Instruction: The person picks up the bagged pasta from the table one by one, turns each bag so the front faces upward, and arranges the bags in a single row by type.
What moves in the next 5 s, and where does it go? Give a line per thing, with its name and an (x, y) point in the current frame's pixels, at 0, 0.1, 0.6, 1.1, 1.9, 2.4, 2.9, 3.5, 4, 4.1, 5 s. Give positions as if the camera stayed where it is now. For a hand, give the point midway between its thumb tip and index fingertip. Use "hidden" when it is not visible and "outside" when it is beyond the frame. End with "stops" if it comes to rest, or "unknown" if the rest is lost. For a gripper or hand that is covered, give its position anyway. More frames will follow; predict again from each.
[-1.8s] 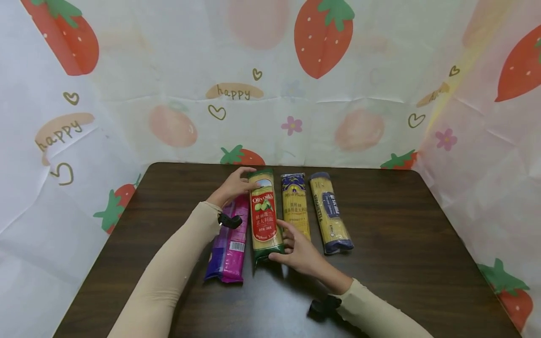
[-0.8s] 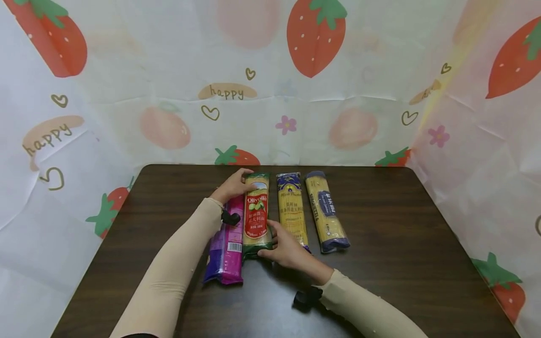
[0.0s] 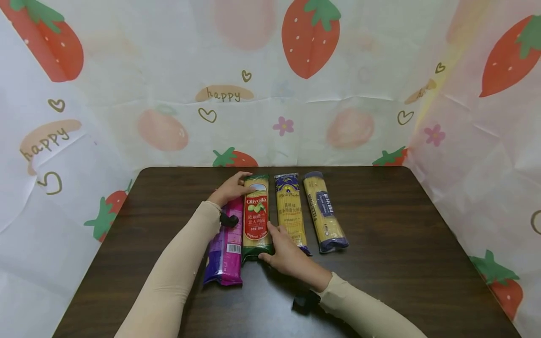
purple and pink spaghetti bag: (226, 240) (226, 240) (226, 240) (226, 240) (226, 240) (223, 236) (223, 237) (222, 235) (225, 226) (227, 226) (244, 222)
left hand: (252, 180) (252, 180) (246, 181) (228, 185) (229, 193) (229, 194) (228, 195) (224, 193) (225, 186) (227, 185) (233, 178)
right hand: (260, 232) (260, 232) (251, 240) (235, 251) (226, 257) (223, 260) (225, 256) (224, 255) (229, 248) (232, 247) (252, 243)

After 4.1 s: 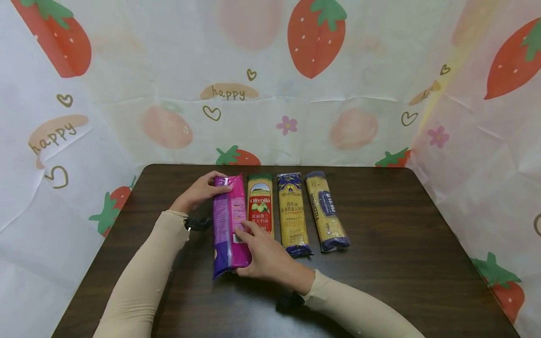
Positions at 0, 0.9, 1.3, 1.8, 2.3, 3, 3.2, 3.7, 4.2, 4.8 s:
purple and pink spaghetti bag: (230, 223) (247, 219) (249, 219) (249, 217) (249, 214) (250, 211) (251, 211) (251, 214) (253, 212) (242, 216)
left hand: (230, 183) (236, 176) (236, 178) (235, 176) (235, 177) (235, 171) (234, 171) (233, 173) (232, 173) (228, 176)
right hand: (234, 244) (254, 240) (257, 241) (258, 240) (257, 235) (259, 230) (261, 226) (260, 231) (262, 227) (250, 232)

